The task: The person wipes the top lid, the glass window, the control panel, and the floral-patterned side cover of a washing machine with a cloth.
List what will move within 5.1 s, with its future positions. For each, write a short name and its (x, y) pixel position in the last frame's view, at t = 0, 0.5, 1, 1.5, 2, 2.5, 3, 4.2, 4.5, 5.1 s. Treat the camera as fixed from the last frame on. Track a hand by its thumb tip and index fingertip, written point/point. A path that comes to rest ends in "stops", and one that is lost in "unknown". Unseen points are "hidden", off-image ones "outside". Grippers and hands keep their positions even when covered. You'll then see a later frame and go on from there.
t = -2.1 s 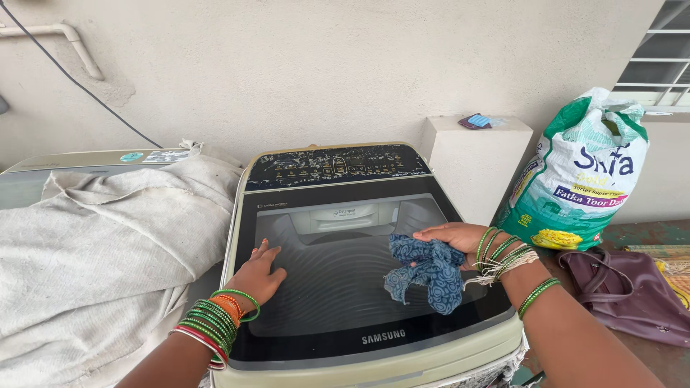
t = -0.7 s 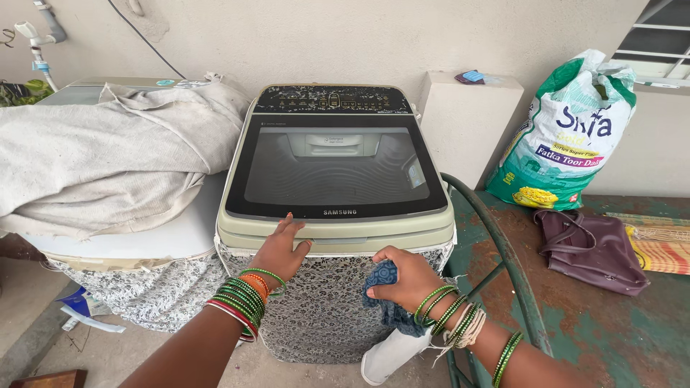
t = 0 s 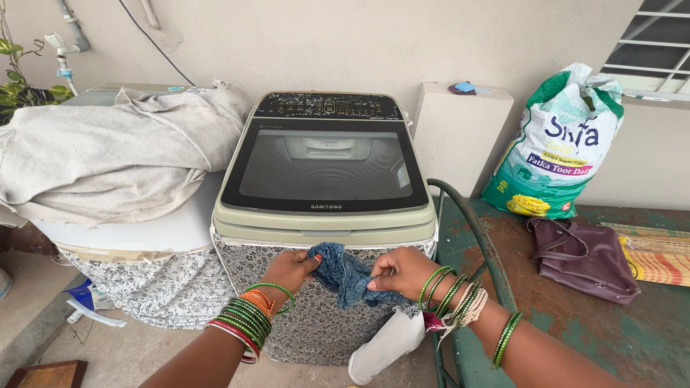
blue patterned cloth: (345, 274) (305, 264) (295, 257) (314, 241) (297, 203) (280, 236) (403, 243) (311, 260) (304, 244) (261, 257)
left hand: (320, 258)/(318, 268) (308, 231)/(304, 244) (290, 247)/(293, 240) (305, 259)/(309, 243) (240, 228)/(238, 207) (226, 234)/(239, 203) (231, 239)/(232, 207) (262, 272)/(260, 228) (232, 291)/(220, 249) (216, 314)/(210, 278)
right hand: (375, 285)/(381, 279) (293, 259)/(311, 243) (292, 240)/(310, 235) (305, 228)/(315, 231) (284, 208)/(299, 196) (274, 256)/(269, 253) (398, 261)/(369, 247) (323, 274)/(305, 267) (302, 267)/(288, 263) (271, 277)/(260, 272)

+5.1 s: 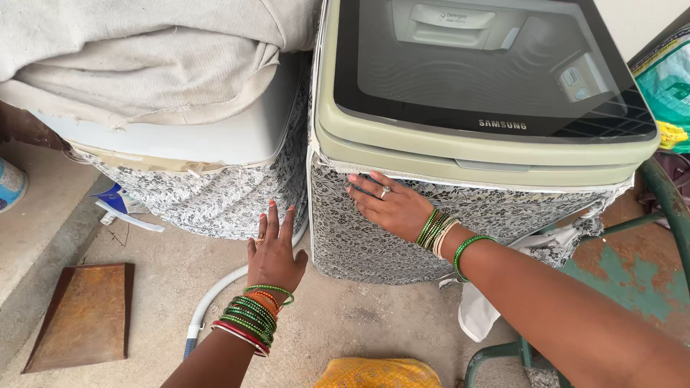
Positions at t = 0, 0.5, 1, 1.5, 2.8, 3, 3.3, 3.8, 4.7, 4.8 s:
blue patterned cloth: (363, 184) (339, 170) (346, 168) (339, 167) (494, 179) (552, 177) (552, 185) (444, 152) (353, 206) (352, 189)
left hand: (303, 255)/(290, 207) (320, 206)/(304, 177) (317, 174)/(297, 152) (312, 153)/(292, 133) (392, 170)/(389, 146) (392, 169)/(388, 145) (390, 169)/(387, 145) (388, 171)/(382, 147) (336, 203)/(325, 185) (336, 201)/(322, 182)
right hand: (379, 213)/(362, 205) (340, 198)/(329, 186) (339, 197)/(336, 194) (296, 117)/(292, 119) (482, 182)/(475, 176) (541, 168)/(543, 160) (590, 167)/(597, 157) (437, 161)/(429, 154) (364, 220)/(353, 217) (358, 201)/(345, 199)

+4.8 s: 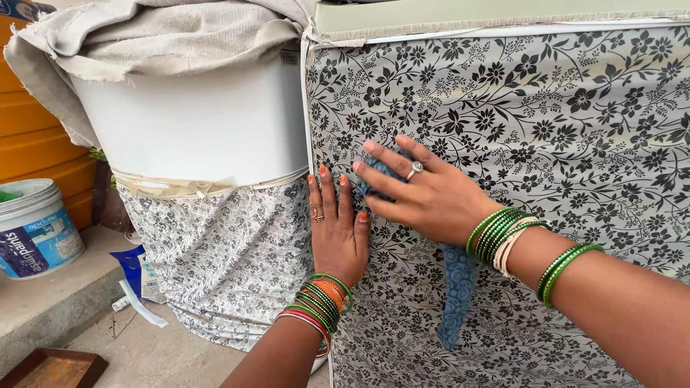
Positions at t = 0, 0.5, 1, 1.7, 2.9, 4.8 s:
blue patterned cloth: (388, 181) (332, 194) (340, 296) (328, 328) (331, 336) hidden
left hand: (363, 212)/(344, 175) (321, 242)/(292, 222) (297, 284)/(315, 280) (275, 301)/(312, 295) (330, 339)/(345, 336) (335, 323)/(319, 291)
right hand: (398, 205)/(376, 198) (314, 175)/(303, 169) (346, 327)/(325, 305) (309, 368)/(321, 336) outside/(317, 349) (512, 174)/(519, 194)

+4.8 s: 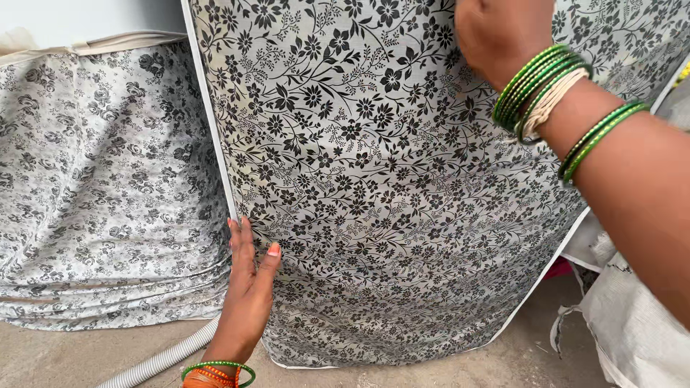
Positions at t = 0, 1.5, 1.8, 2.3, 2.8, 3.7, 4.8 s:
blue patterned cloth: hidden (429, 286) (568, 51) (534, 220) (628, 159) (520, 293) (455, 312)
left hand: (276, 246)/(242, 217) (401, 172)/(409, 119) (412, 175)/(405, 116) (413, 188)/(414, 130) (413, 198)/(413, 141) (351, 267)/(364, 225) (346, 276)/(344, 231)
right hand: outside/(481, 24) (463, 302)/(439, 307) (583, 85)/(535, 70) (509, 242)/(516, 218) (618, 144)/(621, 154) (522, 286)/(539, 289) (437, 325)/(446, 302)

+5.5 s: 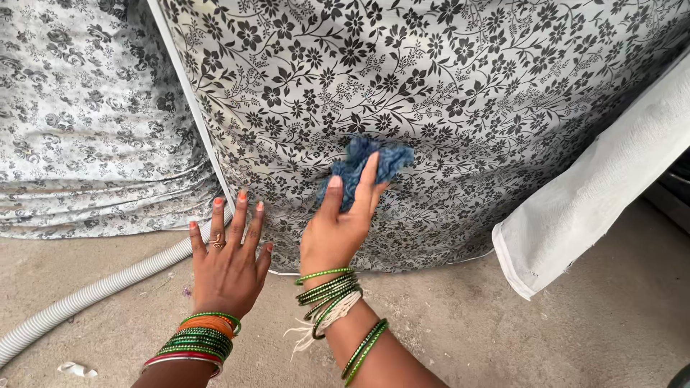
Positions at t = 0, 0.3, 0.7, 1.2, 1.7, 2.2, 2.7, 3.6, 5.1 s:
blue patterned cloth: (364, 167) (213, 172) (289, 238) (243, 226) (350, 268) (448, 255) (378, 249) (346, 178) (486, 275)
left hand: (272, 248)/(261, 205) (265, 258)/(248, 220) (247, 254)/(217, 223) (231, 264)/(209, 239) (264, 263)/(242, 235) (274, 267)/(249, 239) (297, 265)/(267, 234) (300, 226)/(265, 186) (325, 262)/(301, 221)
right hand: (339, 176)/(377, 150) (230, 220)/(209, 202) (303, 270)/(293, 256) (253, 263)/(222, 255) (382, 290)/(381, 287) (484, 273)/(480, 271) (392, 280)/(393, 277) (370, 223)/(361, 218) (521, 236)/(478, 260)

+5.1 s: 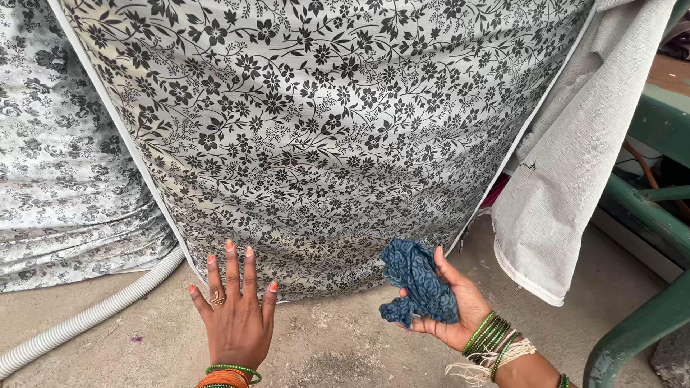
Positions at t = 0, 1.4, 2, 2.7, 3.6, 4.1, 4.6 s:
blue patterned cloth: (416, 282) (263, 233) (267, 277) (288, 149) (338, 237) (319, 242) (247, 280)
left hand: (274, 288)/(248, 251) (269, 288)/(243, 257) (324, 316)/(310, 302) (240, 235)/(274, 232) (252, 250)/(254, 240) (235, 247)/(242, 242) (207, 256)/(212, 252)
right hand: (440, 245)/(410, 270) (262, 266)/(240, 243) (283, 296)/(251, 283) (303, 168)/(280, 154) (345, 253)/(321, 250) (327, 258)/(302, 255) (257, 306)/(235, 301)

